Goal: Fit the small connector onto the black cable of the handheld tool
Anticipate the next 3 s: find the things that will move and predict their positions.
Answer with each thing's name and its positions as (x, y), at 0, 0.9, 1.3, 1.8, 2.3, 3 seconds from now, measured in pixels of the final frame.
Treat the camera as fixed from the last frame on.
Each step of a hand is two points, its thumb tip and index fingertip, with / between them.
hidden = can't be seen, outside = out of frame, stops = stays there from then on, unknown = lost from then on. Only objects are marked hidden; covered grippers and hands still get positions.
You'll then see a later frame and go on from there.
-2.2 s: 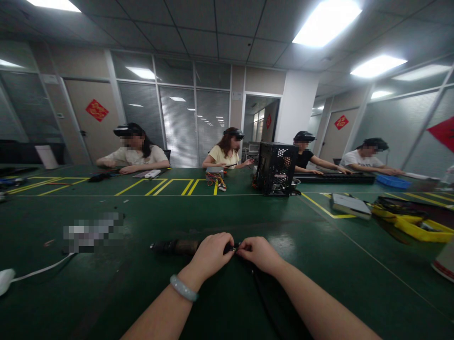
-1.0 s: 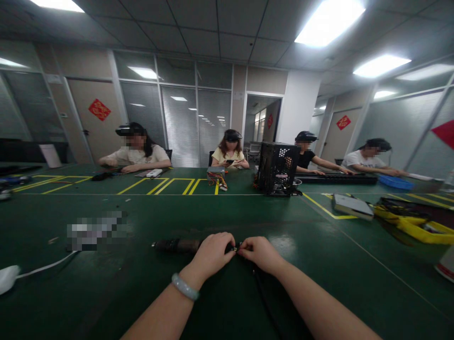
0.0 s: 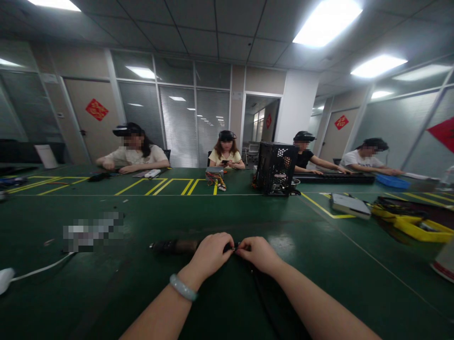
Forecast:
left hand: (231, 251)/(233, 248) (231, 251)/(233, 248) (231, 250)/(233, 246) (229, 251)/(233, 249) (228, 252)/(232, 250) (226, 240)/(233, 231)
right hand: (239, 252)/(238, 253) (239, 252)/(238, 253) (238, 252)/(238, 253) (236, 252)/(238, 253) (235, 250)/(235, 251) (245, 237)/(243, 238)

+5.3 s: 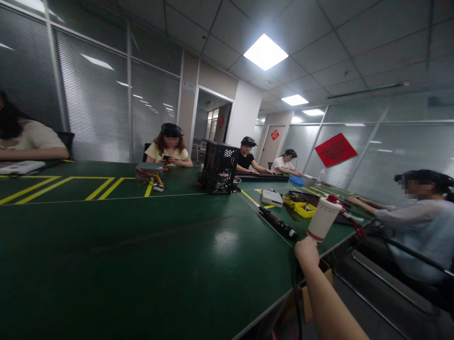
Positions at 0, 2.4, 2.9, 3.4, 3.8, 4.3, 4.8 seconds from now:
black electric screwdriver with cable: (280, 225) (281, 225) (278, 223) (240, 230) (199, 238) (101, 261) (104, 261)
right hand: (304, 242)/(306, 242) (304, 242)/(307, 242) (287, 234)/(296, 228) unknown

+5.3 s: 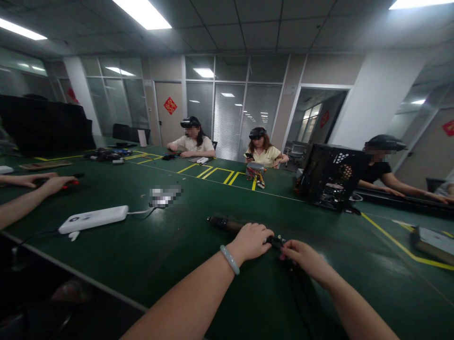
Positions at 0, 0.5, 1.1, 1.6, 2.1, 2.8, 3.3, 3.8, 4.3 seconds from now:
left hand: (273, 245)/(274, 236) (272, 246)/(274, 238) (270, 249)/(275, 243) (273, 248)/(278, 247) (273, 247)/(278, 245) (276, 249)/(277, 248) (275, 249)/(277, 252) (275, 249)/(279, 248) (273, 248)/(278, 247)
right hand: (282, 249)/(282, 254) (279, 241)/(281, 245) (286, 257)/(286, 256) (283, 253)/(282, 253) (281, 253)/(280, 253) (282, 253)/(281, 253) (281, 257)/(281, 255) (282, 253)/(281, 254) (282, 254)/(281, 254)

